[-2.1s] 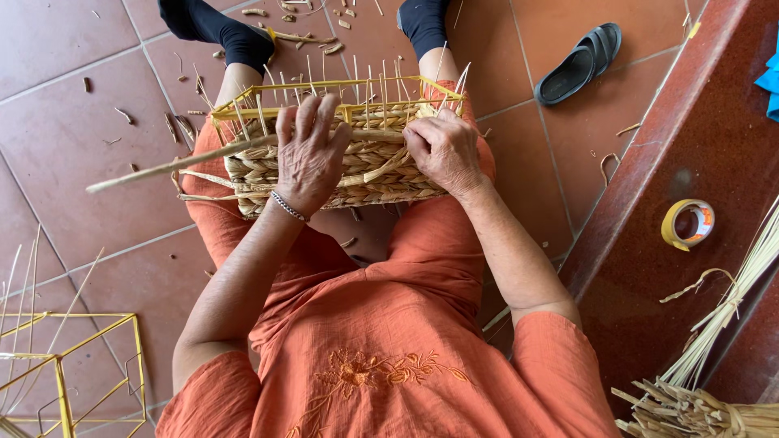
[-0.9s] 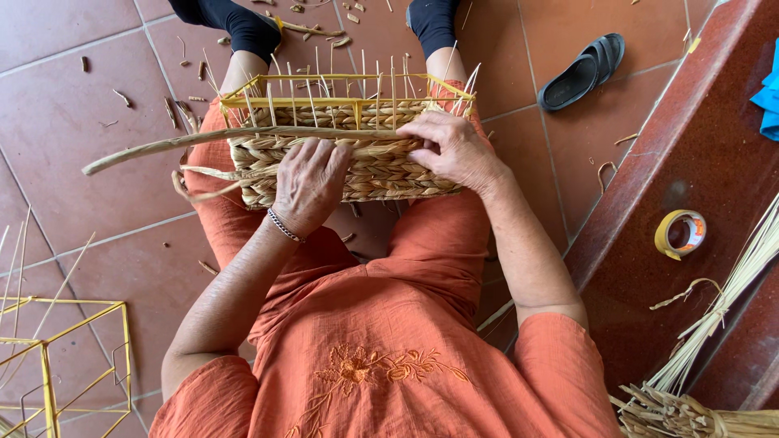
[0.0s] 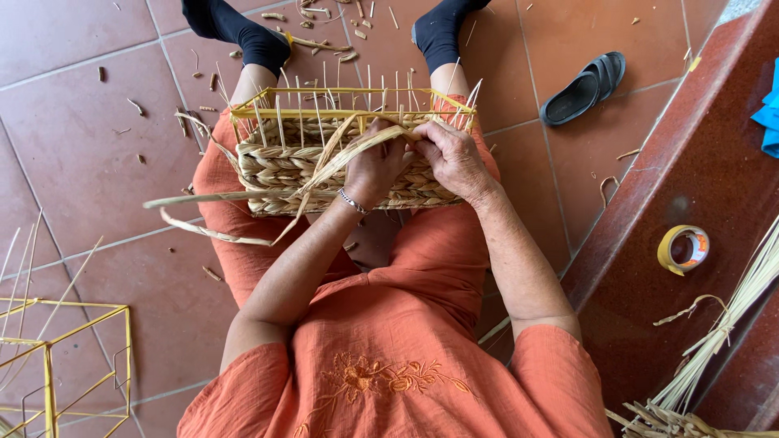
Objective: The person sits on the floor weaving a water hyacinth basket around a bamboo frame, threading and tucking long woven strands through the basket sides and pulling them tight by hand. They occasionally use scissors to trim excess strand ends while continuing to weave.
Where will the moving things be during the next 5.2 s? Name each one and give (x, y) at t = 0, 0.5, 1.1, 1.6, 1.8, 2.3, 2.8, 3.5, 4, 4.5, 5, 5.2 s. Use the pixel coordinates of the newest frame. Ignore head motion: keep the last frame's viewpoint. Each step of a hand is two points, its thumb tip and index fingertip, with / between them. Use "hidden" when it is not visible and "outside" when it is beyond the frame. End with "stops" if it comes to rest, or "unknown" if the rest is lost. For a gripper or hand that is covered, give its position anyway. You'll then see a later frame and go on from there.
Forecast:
woven water hyacinth basket with yellow frame: (351, 153) (349, 155) (357, 158) (357, 154) (360, 158) (370, 159) (361, 160) (355, 164) (360, 161) (360, 159) (365, 162) (367, 159)
left hand: (410, 146)/(399, 136) (380, 153)/(383, 157) (336, 172)/(334, 165) (224, 185)/(203, 188) (206, 190)/(178, 145) (345, 211)/(341, 194) (326, 187)/(344, 170) (388, 169)/(390, 174) (330, 173)/(330, 165) (314, 182)/(309, 160) (326, 185)/(318, 181) (308, 174)/(308, 155)
right hand: (416, 143)/(414, 136) (412, 140)/(414, 128) (404, 137)/(415, 142) (404, 132)/(416, 137) (412, 137)/(421, 130) (456, 156)/(450, 143) (402, 156)/(407, 145) (395, 149)/(392, 142) (389, 143)/(398, 146) (391, 136)/(396, 121) (388, 178)/(382, 158) (383, 151)/(389, 145)

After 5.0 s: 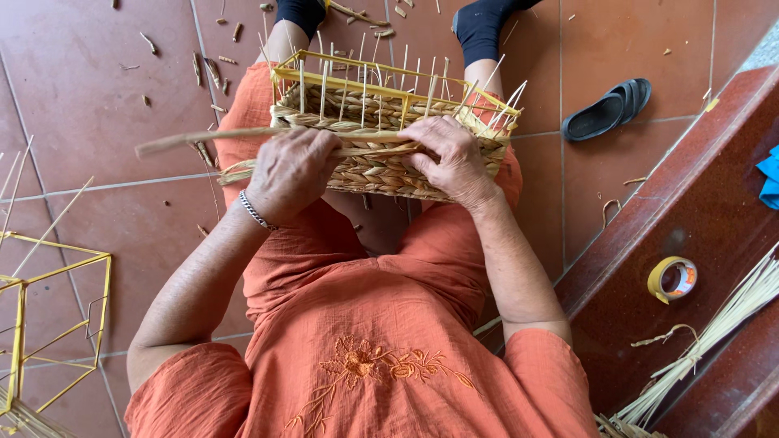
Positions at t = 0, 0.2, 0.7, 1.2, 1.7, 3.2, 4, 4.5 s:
left hand: (340, 154)/(332, 148) (329, 137)/(333, 115) (407, 122)/(399, 112) (411, 113)/(403, 110) (399, 101)/(396, 89) (235, 128)/(239, 126) (142, 88)/(198, 113) (130, 77)/(189, 100)
right hand: (409, 158)/(407, 135) (407, 128)/(415, 122) (422, 105)/(429, 97) (383, 114)/(395, 110) (421, 106)/(429, 63) (508, 145)/(506, 136) (515, 108)/(518, 104) (512, 100)/(515, 91)

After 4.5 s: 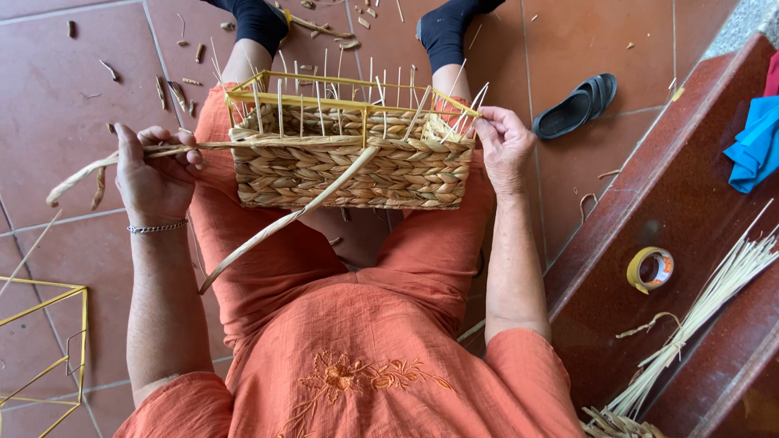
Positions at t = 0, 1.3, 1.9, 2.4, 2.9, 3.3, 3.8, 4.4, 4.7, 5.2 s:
woven water hyacinth basket with yellow frame: (353, 146) (357, 142) (357, 143) (360, 143) (362, 133) (369, 120) (365, 101) (356, 106) (335, 121) (359, 152)
left hand: (103, 111)/(162, 130) (281, 178)/(291, 154) (354, 131)/(346, 137) (310, 151)/(314, 125) (288, 200)/(291, 187) (281, 122)/(255, 74) (238, 69)/(214, 72) (176, 157)/(177, 155) (205, 134)/(189, 118) (251, 148)/(231, 122)
right hand: (474, 110)/(476, 102) (364, 144)/(359, 132) (373, 138)/(367, 126) (361, 137)/(352, 124) (361, 122)/(368, 90) (367, 105)/(374, 87) (378, 64)/(384, 61) (375, 84)/(383, 65) (374, 125)/(379, 109) (519, 174)/(523, 167)

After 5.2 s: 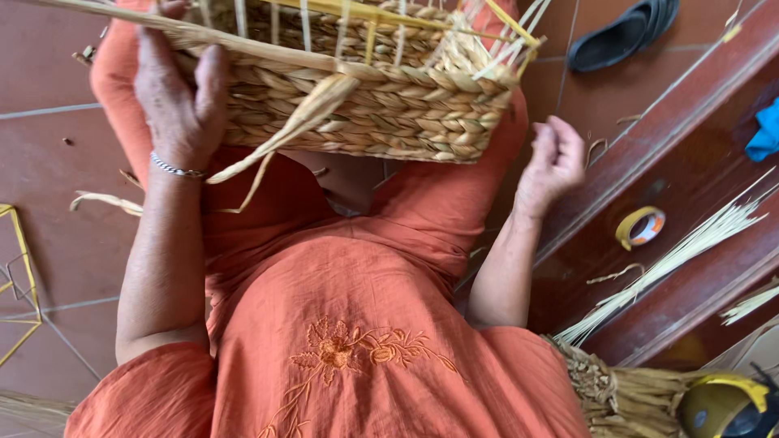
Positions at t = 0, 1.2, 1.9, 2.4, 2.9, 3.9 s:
woven water hyacinth basket with yellow frame: (359, 73) (307, 80) (300, 65) (340, 74) (341, 62) (315, 62)
tied bundle of dried water hyacinth stalks: (633, 395) (649, 431) (624, 419) hidden hidden (381, 127)
left hand: (211, 57)/(176, 12) (154, 89)/(168, 83) (136, 74)/(137, 69) (210, 24)/outside (217, 12)/outside (341, 132)/(354, 89)
right hand: (549, 122)/(556, 113) (603, 375)/(609, 386) (587, 401)/outside unknown

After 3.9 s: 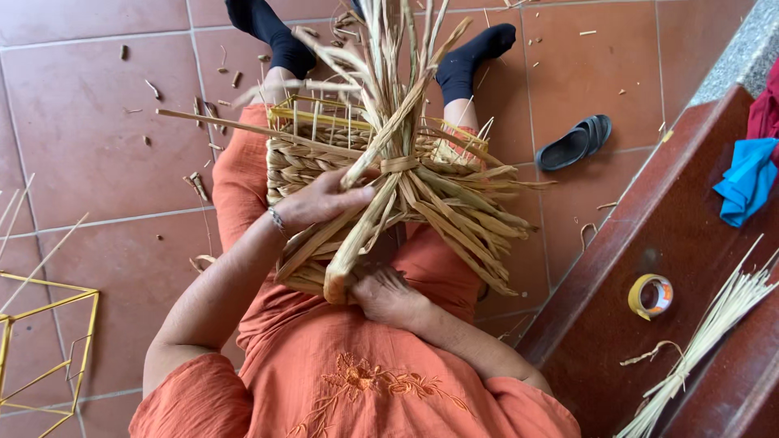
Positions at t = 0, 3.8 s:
tied bundle of dried water hyacinth stalks: (396, 176) (83, 138)
left hand: (371, 192)/(380, 176) (138, 50)/(106, 17)
right hand: (360, 293)/(349, 283) (595, 107)/(605, 94)

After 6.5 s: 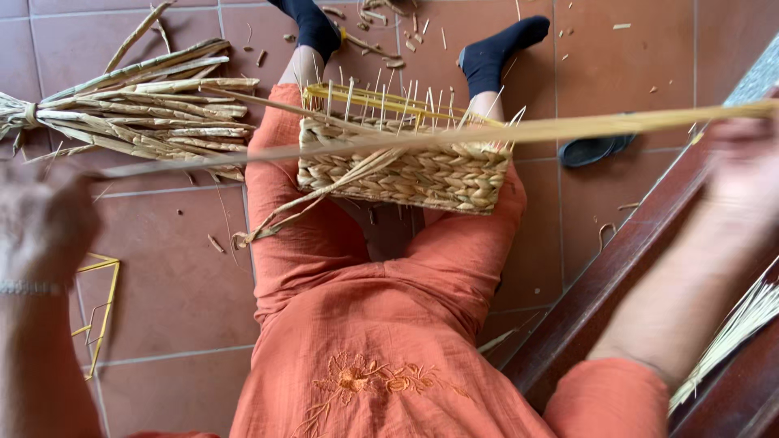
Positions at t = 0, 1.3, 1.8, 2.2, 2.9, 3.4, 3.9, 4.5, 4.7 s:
long pale water hyacinth strand: (438, 140) (236, 179) (227, 151) (225, 146) (229, 153) (227, 161) (227, 181) (238, 205) (233, 211)
left hand: (132, 186)/(126, 163) (383, 172)/(376, 167) (376, 134)/(369, 128) (393, 147)/(391, 137) (344, 184)/(347, 171) (352, 151)/(368, 132) (382, 125)/(380, 123) (322, 132)/(321, 110) (317, 157)/(317, 150)
right hand: (719, 100)/(736, 89) (439, 155)/(414, 162) (402, 136)/(405, 135) (406, 155)/(410, 152) (398, 129)/(388, 121) (394, 136)/(395, 129) (403, 131)/(399, 121) (389, 131)/(393, 132) (392, 128)/(400, 134)

